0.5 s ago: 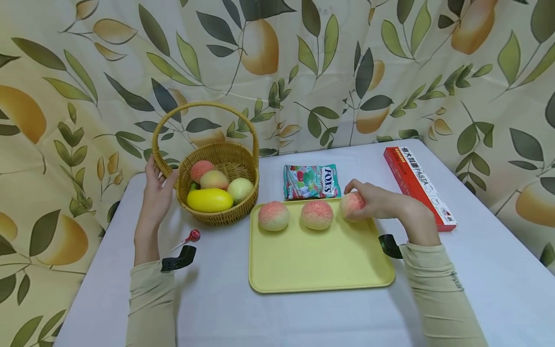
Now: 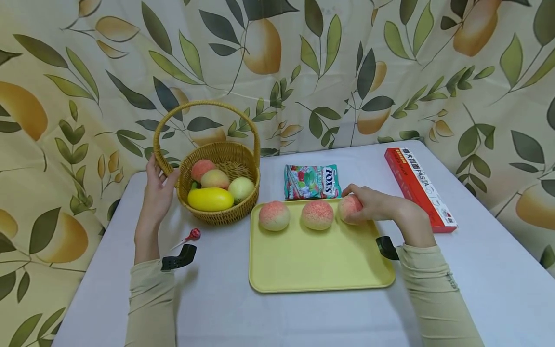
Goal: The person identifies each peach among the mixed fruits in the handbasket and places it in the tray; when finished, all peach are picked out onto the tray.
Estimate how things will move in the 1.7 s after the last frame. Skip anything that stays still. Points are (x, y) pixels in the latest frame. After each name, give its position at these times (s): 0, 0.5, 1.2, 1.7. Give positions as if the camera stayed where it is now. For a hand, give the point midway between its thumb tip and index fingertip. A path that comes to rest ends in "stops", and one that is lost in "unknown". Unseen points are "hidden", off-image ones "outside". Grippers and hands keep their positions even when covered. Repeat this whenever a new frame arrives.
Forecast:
right hand: (352, 209) (352, 208) (346, 200) (240, 189)

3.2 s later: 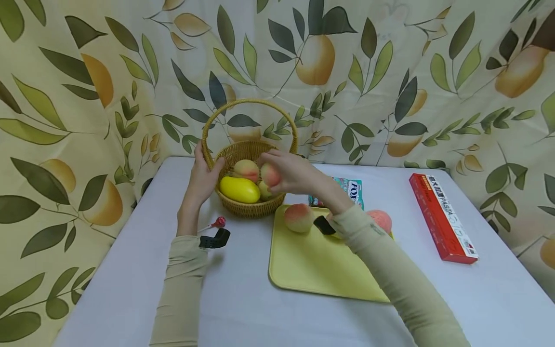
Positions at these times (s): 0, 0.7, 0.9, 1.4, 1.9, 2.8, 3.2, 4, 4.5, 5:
mostly pink peach: (271, 174) (314, 230) (311, 246) (302, 257) (297, 257) stops
yellow peach with pink blush: (246, 171) (246, 171) (246, 171) (246, 171) (246, 171) (246, 171) (246, 171) (246, 169) (280, 154) (364, 176)
right hand: (274, 179) (318, 244) (321, 257) (310, 266) (303, 266) (294, 256) (283, 216) (253, 173) (286, 155) (371, 175)

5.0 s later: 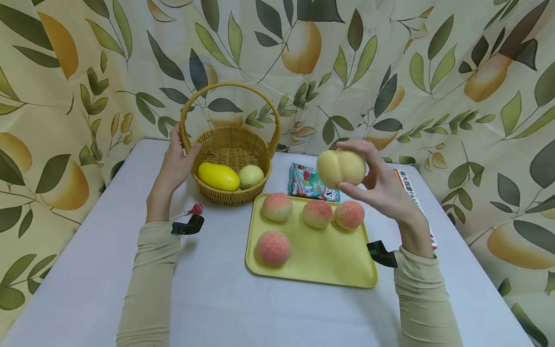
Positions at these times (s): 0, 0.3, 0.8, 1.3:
yellow peach with pink blush: (341, 169) (380, 150) (362, 165) (339, 250)
right hand: (347, 167) (407, 142) (369, 161) (342, 246)

